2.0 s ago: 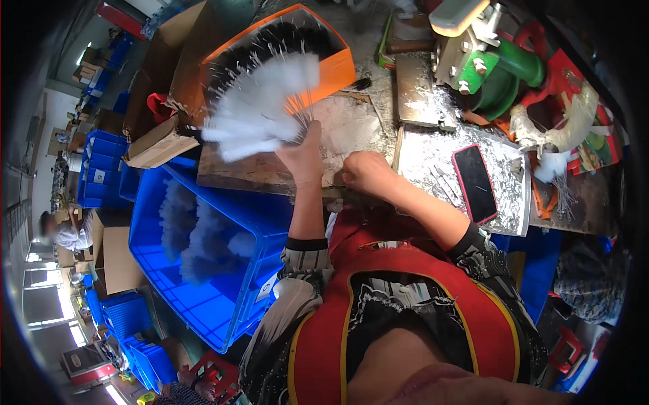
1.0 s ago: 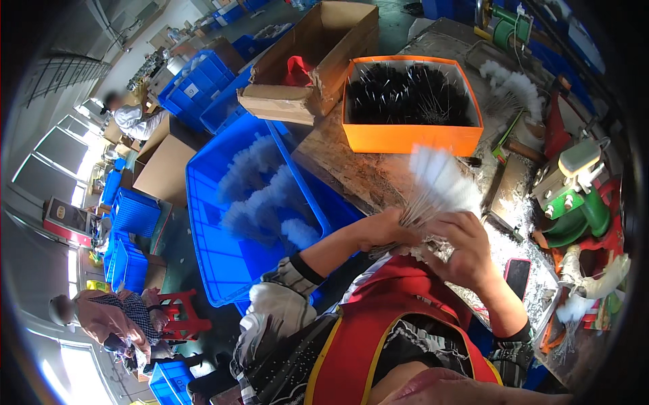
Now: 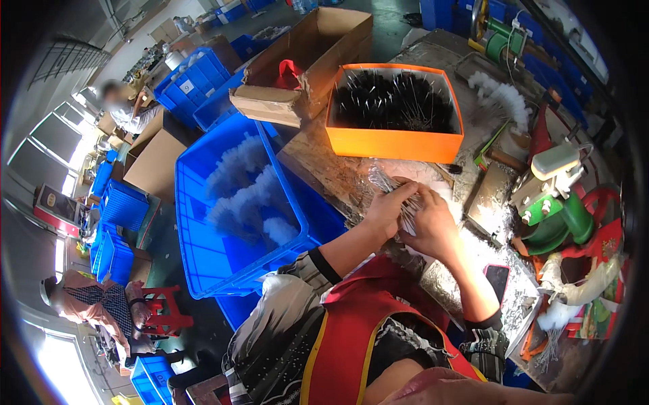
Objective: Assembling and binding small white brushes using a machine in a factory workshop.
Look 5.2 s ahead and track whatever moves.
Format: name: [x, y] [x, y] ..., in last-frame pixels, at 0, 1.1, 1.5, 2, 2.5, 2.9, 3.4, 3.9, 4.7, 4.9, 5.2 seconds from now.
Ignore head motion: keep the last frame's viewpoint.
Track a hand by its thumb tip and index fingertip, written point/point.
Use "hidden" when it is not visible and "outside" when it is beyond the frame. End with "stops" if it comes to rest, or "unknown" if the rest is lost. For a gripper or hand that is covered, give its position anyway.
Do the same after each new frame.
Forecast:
bunch of white wire-handled brushes: [404, 206] [421, 200] [446, 185] [441, 228] [453, 215] [460, 210] [461, 210] [464, 211] [460, 206] stops
red machine handwheel with cloth-wrapped rim: [580, 261] [580, 261] [580, 261] [580, 261] [584, 266] [590, 259] [591, 258] [588, 263] [591, 256] [588, 260] [595, 255]
left hand: [412, 185]/[413, 181] [457, 203]/[459, 193] [452, 167]/[455, 162] [457, 197]/[463, 192] [452, 183]/[458, 182] [462, 180]/[468, 179] [467, 180]/[472, 179] [466, 180]/[472, 177] [462, 178]/[469, 170] [464, 177]/[469, 170] [462, 175]/[463, 168]
right hand: [406, 228]/[418, 196] [442, 169]/[448, 155] [468, 186]/[494, 147] [447, 226]/[475, 200] [548, 297]/[550, 302] [575, 279]/[569, 291] [574, 279]/[566, 293] [567, 279]/[556, 291] [580, 275]/[571, 292] [564, 282]/[557, 292] [590, 273]/[582, 295]

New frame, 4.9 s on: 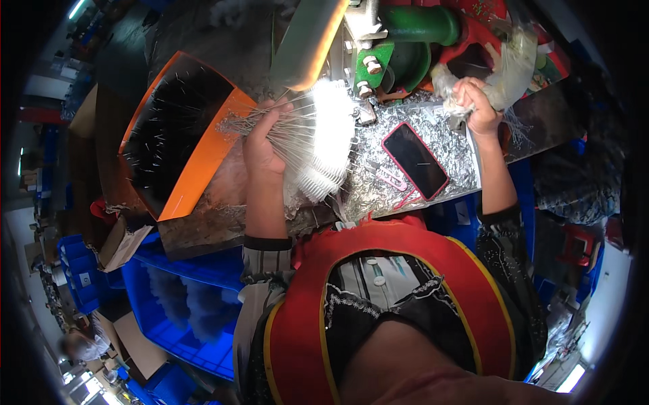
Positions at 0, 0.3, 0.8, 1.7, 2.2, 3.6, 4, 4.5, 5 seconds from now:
bunch of white wire-handled brushes: [302, 135] [304, 132] [306, 130] [318, 145] [300, 137] [303, 138] [298, 137] stops
left hand: [277, 113]/[274, 102] [274, 113]/[269, 106] [275, 110]/[268, 101] [296, 123]/[301, 112] [270, 112]/[266, 100] [277, 108]/[282, 100] [274, 108]/[278, 97] [277, 102]/[277, 89] [264, 109]/[262, 97]
right hand: [473, 87]/[475, 102] [497, 59]/[509, 87] [495, 59]/[509, 87] [484, 77]/[490, 99] [484, 76]/[490, 98] [476, 83]/[477, 97] [470, 84]/[469, 97] [492, 66]/[498, 86] [484, 77]/[486, 91]

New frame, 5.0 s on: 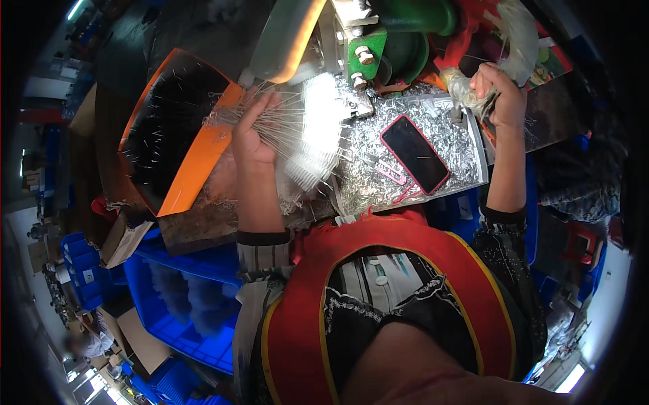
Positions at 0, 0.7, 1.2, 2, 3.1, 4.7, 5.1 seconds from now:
bunch of white wire-handled brushes: [294, 127] [296, 123] [297, 128] [310, 125] [298, 117] stops
left hand: [260, 103]/[258, 91] [268, 99]/[263, 86] [264, 107]/[256, 89] [273, 94]/[278, 88] [264, 91]/[260, 88] [258, 102]/[257, 92] [258, 97]/[256, 89]
right hand: [484, 67]/[486, 81] [473, 74]/[474, 92] [482, 69]/[487, 87] [475, 72]/[476, 87] [490, 62]/[489, 76] [493, 58]/[495, 78] [488, 62]/[492, 81]

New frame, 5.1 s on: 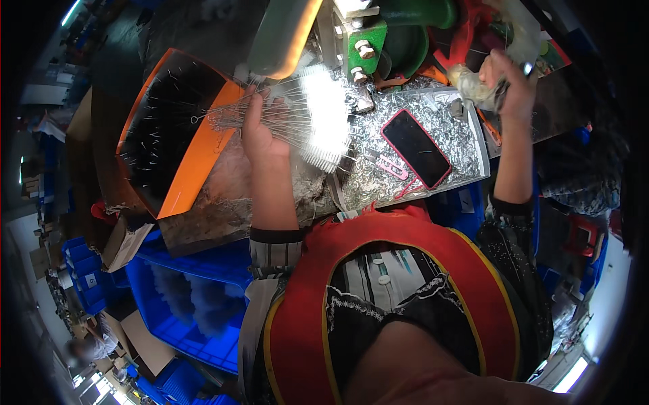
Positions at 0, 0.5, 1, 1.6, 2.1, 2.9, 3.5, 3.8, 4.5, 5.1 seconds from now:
left hand: [256, 95]/[254, 87] [270, 98]/[266, 86] [268, 101]/[262, 91] [273, 97]/[272, 87] [279, 97]/[277, 85] [266, 99]/[266, 90] [264, 94]/[269, 87] [275, 103]/[278, 97] [266, 96]/[266, 92] [271, 87]/[274, 83]
right hand: [489, 56]/[493, 75] [481, 62]/[485, 83] [485, 60]/[489, 77] [474, 66]/[475, 84] [488, 56]/[493, 80] [486, 60]/[491, 80] [494, 54]/[498, 74] [482, 62]/[485, 80] [496, 43]/[508, 69] [477, 65]/[480, 83]

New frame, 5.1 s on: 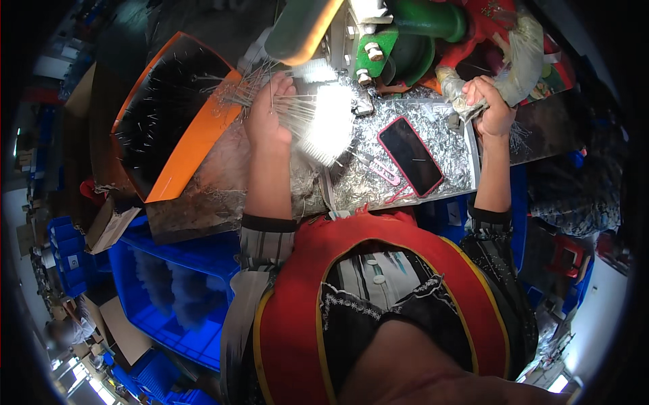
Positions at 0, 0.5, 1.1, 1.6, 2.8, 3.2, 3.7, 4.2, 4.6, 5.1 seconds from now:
left hand: [275, 80]/[279, 77] [276, 81]/[280, 76] [277, 84]/[281, 81] [269, 95]/[274, 88] [258, 82]/[265, 85] [296, 96]/[297, 89] [285, 99]/[281, 88] [288, 94]/[282, 84] [285, 90]/[274, 83] [290, 84]/[278, 77]
right hand: [480, 81]/[481, 98] [485, 81]/[485, 98] [480, 83]/[479, 92] [490, 76]/[492, 96] [480, 82]/[477, 91] [492, 74]/[493, 88] [489, 77]/[490, 93] [495, 72]/[498, 91] [496, 73]/[496, 88] [493, 78]/[498, 100]

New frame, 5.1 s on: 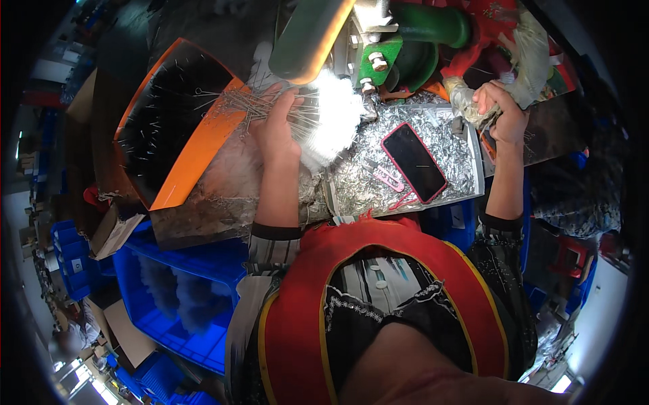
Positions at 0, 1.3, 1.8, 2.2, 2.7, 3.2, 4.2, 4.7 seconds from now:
left hand: [292, 92]/[280, 85] [283, 91]/[273, 85] [271, 96]/[266, 89] [277, 92]/[270, 92] [277, 91]/[271, 92] [280, 92]/[273, 90] [293, 98]/[289, 90] [288, 104]/[276, 88]
right hand: [495, 82]/[500, 105] [481, 92]/[475, 99] [492, 80]/[493, 90] [505, 63]/[513, 88] [499, 74]/[502, 92] [491, 86]/[494, 106] [491, 81]/[495, 103] [492, 80]/[495, 100]

